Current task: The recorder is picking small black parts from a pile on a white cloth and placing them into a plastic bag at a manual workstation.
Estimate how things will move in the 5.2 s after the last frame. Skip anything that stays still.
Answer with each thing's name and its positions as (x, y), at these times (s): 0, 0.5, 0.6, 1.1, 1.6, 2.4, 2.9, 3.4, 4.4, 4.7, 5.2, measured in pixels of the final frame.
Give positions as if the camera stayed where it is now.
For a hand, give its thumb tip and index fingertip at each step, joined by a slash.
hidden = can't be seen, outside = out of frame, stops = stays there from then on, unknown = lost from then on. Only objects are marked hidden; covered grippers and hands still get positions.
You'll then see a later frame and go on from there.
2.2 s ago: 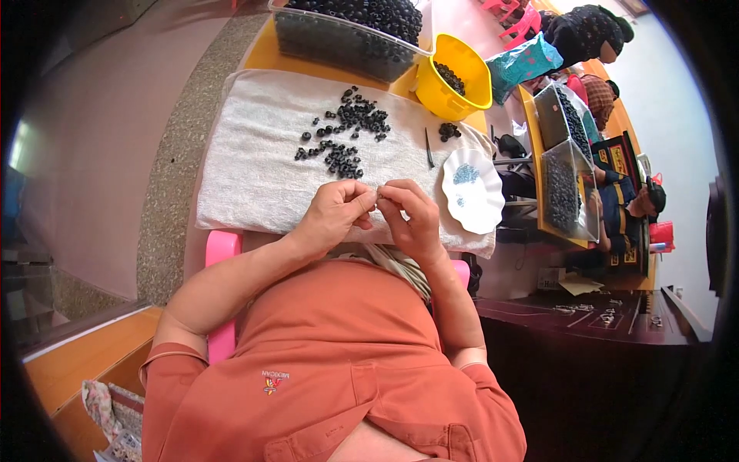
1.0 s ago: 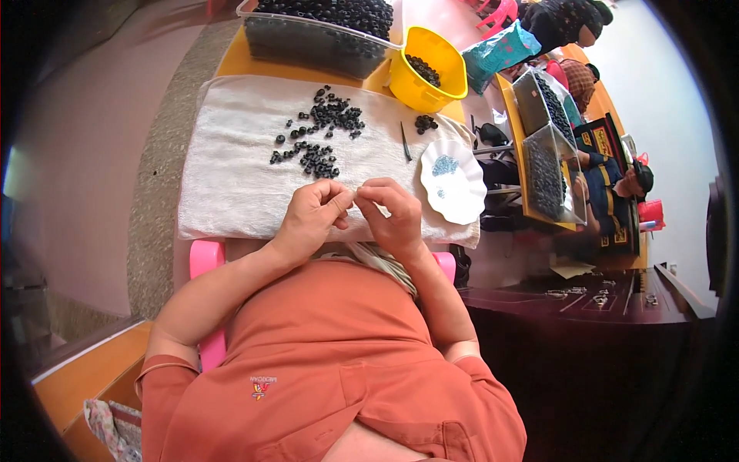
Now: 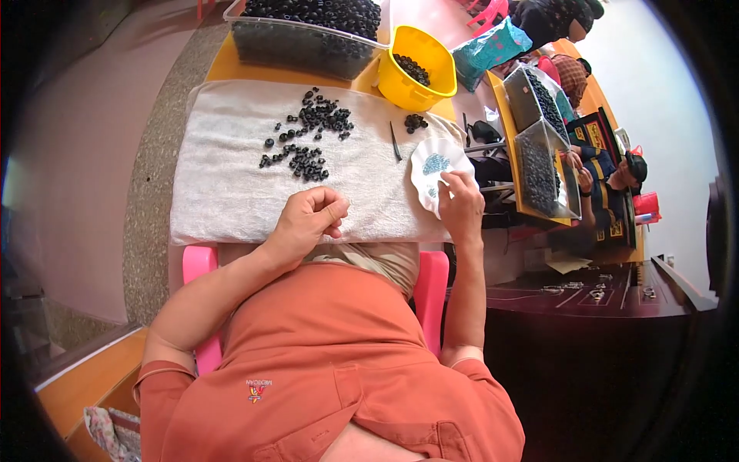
small black plastic cap: (345, 208) (348, 204) (349, 205) (351, 205) (353, 211) (348, 202) hidden hidden (340, 192) stops
small black plastic insert: hidden hidden hidden hidden hidden hidden (325, 173) (341, 169) (343, 189) stops
left hand: (344, 203)/(345, 209) (343, 200)/(348, 206) (342, 201)/(349, 206) (344, 202)/(347, 202) (351, 216)/(349, 210) (342, 201)/(339, 198) (354, 215)/(350, 214) (349, 210)/(344, 209) (338, 194)/(334, 192) (335, 192)/(333, 189) (335, 190)/(331, 186)
right hand: (442, 185)/(443, 174) (353, 212)/(349, 198) (354, 211)/(350, 199) (356, 210)/(355, 203) (360, 215)/(358, 213) (354, 201)/(349, 187) (334, 177)/(332, 169) (350, 177)/(343, 170) (347, 192)/(345, 185) stops

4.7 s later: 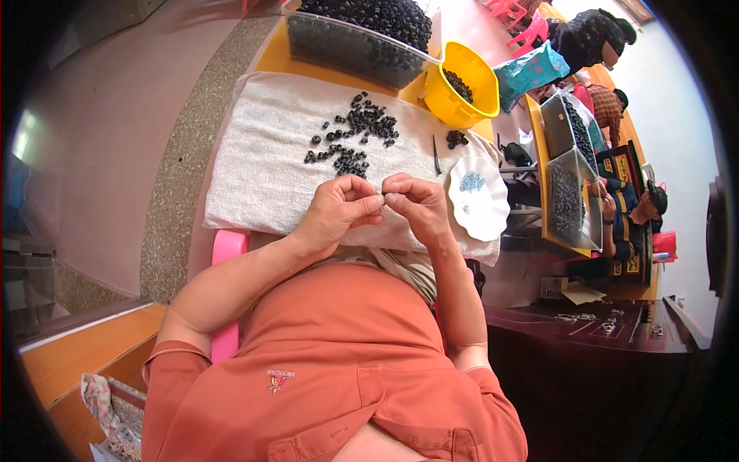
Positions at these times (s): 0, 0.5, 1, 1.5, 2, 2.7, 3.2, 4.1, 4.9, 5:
small black plastic cap: (382, 196) (381, 193) (379, 190) (376, 188) (370, 185) (375, 185) (374, 188) hidden hidden hidden
small black plastic insert: (385, 194) (382, 191) (379, 188) (376, 185) (370, 182) (376, 184) (376, 187) hidden hidden hidden
left hand: (378, 198)/(375, 195) (378, 195)/(374, 191) (375, 193)/(371, 188) (369, 188)/(366, 184) (365, 185)/(358, 183) (366, 182)/(371, 182) (367, 184)/(370, 184) (372, 191)/(373, 189) (375, 197)/(378, 192) (375, 197)/(378, 192)
right hand: (388, 201)/(386, 194) (386, 196)/(383, 191) (384, 196)/(379, 186) (368, 204)/(377, 182) (363, 200)/(371, 180) (373, 193)/(381, 176) (375, 194)/(380, 181) (471, 101)/(478, 91) (349, 141)/(340, 134) (350, 141)/(341, 134)

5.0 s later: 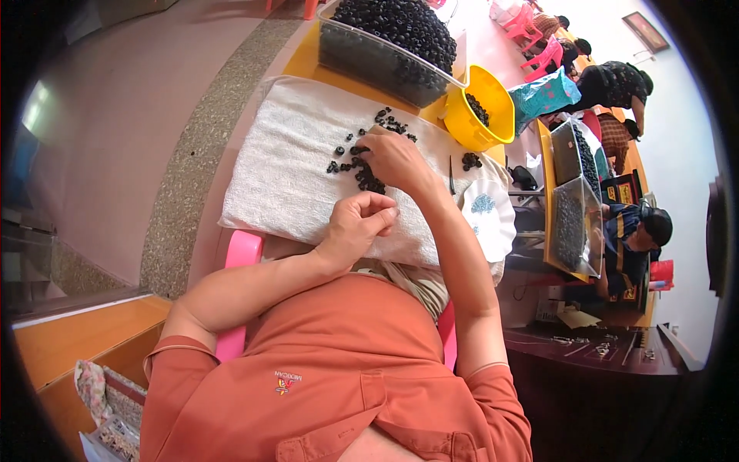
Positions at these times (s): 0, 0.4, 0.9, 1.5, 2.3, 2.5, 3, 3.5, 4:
small black plastic cap: (354, 150) (397, 176) (399, 204) (408, 224) (406, 228) (407, 224) stops
left hand: (393, 212)/(395, 207) (382, 194)/(385, 191) (391, 199)/(389, 194) (395, 220)/(392, 209) stops
right hand: (370, 154)/(362, 147) (397, 181)/(397, 180) (394, 216)/(394, 203) (386, 230)/(392, 221) (394, 236)/(394, 221) (392, 231)/(394, 211) (397, 233)/(393, 216) (477, 223)/(476, 215) (476, 220)/(472, 215)

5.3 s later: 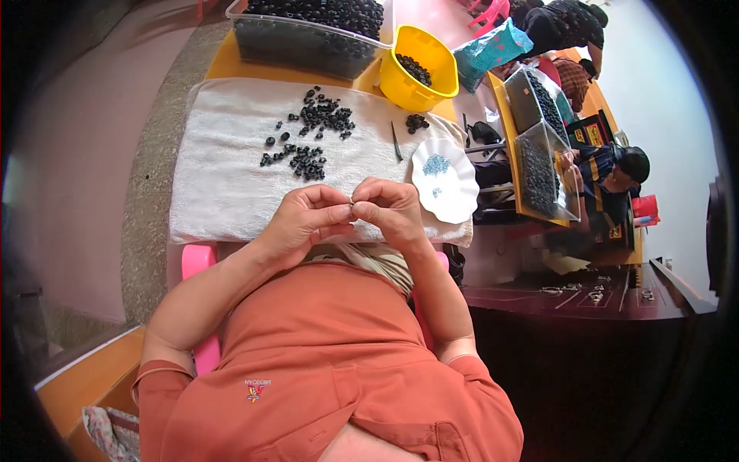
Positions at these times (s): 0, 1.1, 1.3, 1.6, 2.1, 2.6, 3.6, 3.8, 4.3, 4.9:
small black plastic cap: (352, 206) (344, 199) (352, 201) hidden hidden hidden (340, 190) stops
small black plastic insert: hidden hidden hidden hidden (322, 154) (343, 152) (348, 168) (341, 182) stops
left hand: (345, 207)/(347, 201) (340, 199)/(336, 196) (346, 201)/(345, 195) (349, 205)/(350, 199) (346, 203)/(348, 197) (341, 198)/(342, 194) (336, 191)/(337, 187) stops
right hand: (355, 207)/(355, 206) (348, 221)/(344, 194) (361, 189)/(350, 186) (340, 150)/(333, 142) (331, 155)/(330, 152) (349, 159)/(343, 154) (354, 166)/(350, 159) (347, 182)/(345, 176) (345, 189)/(344, 185) (345, 194)/(340, 185)

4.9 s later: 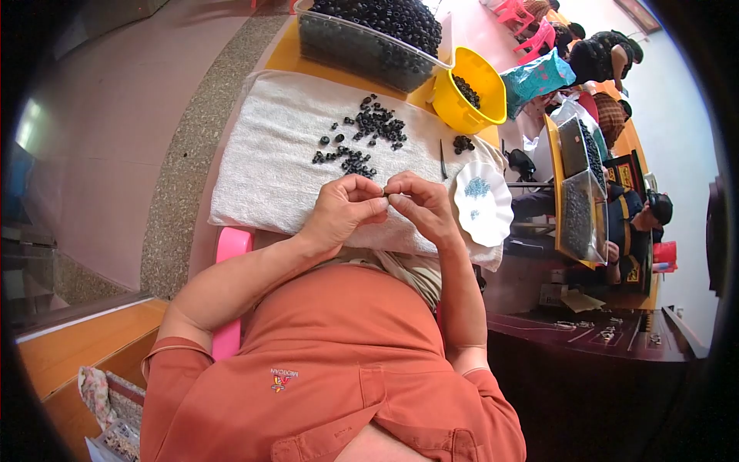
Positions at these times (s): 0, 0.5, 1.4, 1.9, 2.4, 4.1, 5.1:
small black plastic cap: (386, 195) (383, 196) (382, 194) (387, 188) (388, 189) (495, 94) (500, 86)
small black plastic insert: (386, 192) (382, 193) (382, 191) (387, 187) (388, 188) (495, 94) (500, 86)
left hand: (383, 200)/(380, 193) (379, 198)/(376, 187) (377, 194)/(373, 189) (381, 190)/(379, 186) (375, 187)/(378, 187) (379, 198)/(379, 197) (377, 198)/(379, 197)
right hand: (391, 203)/(387, 193) (376, 210)/(381, 188) (380, 203)/(383, 187) (383, 197)/(390, 182) (382, 196)/(394, 180) (488, 98)/(496, 88) (497, 90)/(503, 77)

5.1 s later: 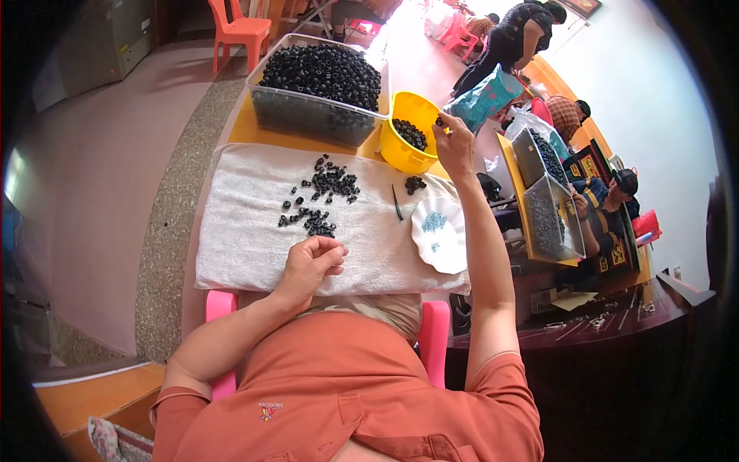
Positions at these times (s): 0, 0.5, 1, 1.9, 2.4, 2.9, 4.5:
small black plastic cap: hidden hidden hidden (312, 194) (342, 234) (341, 251) (345, 252)
left hand: (339, 249)/(341, 248) (340, 252)/(341, 249) (341, 250)/(342, 248) (342, 246)/(344, 245) (332, 234)/(336, 232) (336, 245)/(338, 240) (338, 251)/(340, 245)
right hand: (436, 126)/(440, 112) (444, 123)/(452, 111) (376, 182)/(375, 173) (318, 201)/(313, 194) (342, 243)/(342, 234) (343, 253)/(339, 243) (444, 246)/(442, 243)

